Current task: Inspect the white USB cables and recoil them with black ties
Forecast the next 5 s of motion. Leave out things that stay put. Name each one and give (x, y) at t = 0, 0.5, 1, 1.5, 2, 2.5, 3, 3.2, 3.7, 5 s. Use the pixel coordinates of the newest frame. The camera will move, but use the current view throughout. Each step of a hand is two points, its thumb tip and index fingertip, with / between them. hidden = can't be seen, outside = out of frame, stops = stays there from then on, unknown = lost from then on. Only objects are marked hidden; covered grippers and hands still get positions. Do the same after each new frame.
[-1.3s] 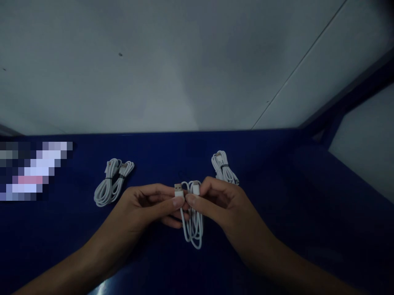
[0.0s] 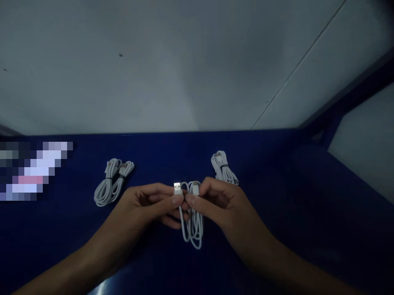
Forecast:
white USB cable: (192, 213) (192, 213) (192, 213) (192, 216) (190, 214) (190, 212) (189, 211) (190, 210) (190, 209) (183, 196)
left hand: (182, 198)/(188, 196) (182, 200)/(188, 199) (183, 200)/(188, 197) (183, 202)/(189, 199) (183, 197)/(188, 198) (183, 193)/(190, 192) (176, 188)/(190, 187) (175, 188)/(189, 187) (176, 187)/(188, 189) (161, 180)/(182, 177)
right hand: (182, 194)/(195, 211) (182, 195)/(193, 212) (182, 195)/(191, 211) (180, 193)/(188, 211) (187, 185)/(187, 210) (191, 182)/(179, 201) (192, 181)/(180, 199) (192, 181)/(183, 204) (193, 183)/(184, 203) (187, 182)/(171, 180)

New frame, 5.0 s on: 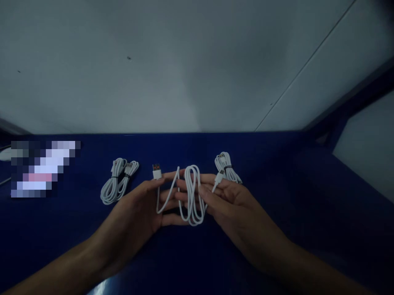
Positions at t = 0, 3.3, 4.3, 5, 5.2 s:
white USB cable: (190, 194) (187, 182) (188, 189) (186, 194) (184, 188)
left hand: (168, 179)/(189, 176) (158, 171)/(173, 177) (166, 175)/(184, 169) (192, 206)/(179, 182) (187, 194)/(174, 183)
right hand: (194, 181)/(179, 179) (220, 164)/(205, 168) (203, 178)/(201, 177) (198, 183)/(194, 189) (201, 179)/(191, 176)

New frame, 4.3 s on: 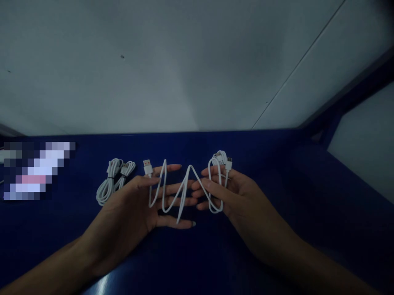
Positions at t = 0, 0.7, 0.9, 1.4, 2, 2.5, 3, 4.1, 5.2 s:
white USB cable: (185, 188) (184, 192) (181, 186) (182, 187) (186, 185) (190, 184) (188, 181) (184, 177) (188, 177)
left hand: (163, 174)/(181, 168) (190, 204)/(176, 180) (185, 192)/(171, 182) (187, 192)/(182, 182) (174, 177)/(187, 175) (168, 178)/(187, 173) (160, 177)/(180, 172) (150, 172)/(171, 160) (161, 174)/(174, 174)
right hand: (200, 175)/(198, 176) (196, 181)/(191, 187) (198, 177)/(188, 174) (197, 179)/(188, 178) (200, 178)/(201, 180) (200, 179)/(207, 185) (213, 163)/(200, 173) (226, 158)/(206, 157) (229, 157)/(212, 164)

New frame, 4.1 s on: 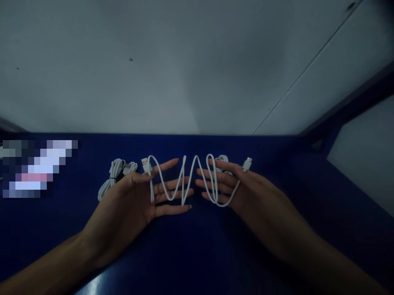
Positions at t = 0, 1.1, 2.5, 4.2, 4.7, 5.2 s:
left hand: (156, 173)/(176, 162) (166, 176)/(180, 176) unknown
right hand: (231, 162)/(211, 161) (234, 161)/(216, 167) (236, 163)/(219, 166) (235, 163)/(218, 166) (237, 162)/(219, 166) (237, 162)/(215, 168)

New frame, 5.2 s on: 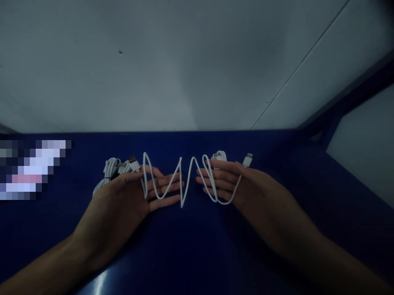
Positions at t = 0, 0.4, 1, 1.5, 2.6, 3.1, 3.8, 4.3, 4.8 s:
white USB cable: (186, 179) (191, 190) (192, 202) (196, 217) (178, 198) (193, 204) (176, 215) (185, 216) (177, 219)
right hand: (232, 155)/(209, 163) (217, 166)/(188, 179) (208, 184)/(190, 169) unknown

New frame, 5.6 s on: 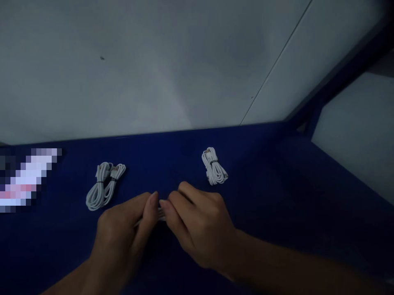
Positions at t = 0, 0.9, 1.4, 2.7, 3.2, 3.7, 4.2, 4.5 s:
white USB cable: (161, 214) (167, 221) (160, 215) (171, 218) (164, 210) (176, 214) (168, 206) (168, 213)
left hand: (158, 199)/(148, 231) (164, 206)/(162, 236) (165, 195)/(156, 230) (166, 223)/(169, 209) (165, 206)/(162, 233) (167, 213)/(173, 224) (169, 210)/(173, 232) (162, 221)/(176, 209)
right hand: (162, 202)/(171, 219) (169, 197)/(178, 224) (161, 199)/(174, 214) (160, 189)/(182, 223) (167, 196)/(174, 214) (173, 183)/(185, 219) (166, 187)/(182, 206) (170, 189)/(185, 210)

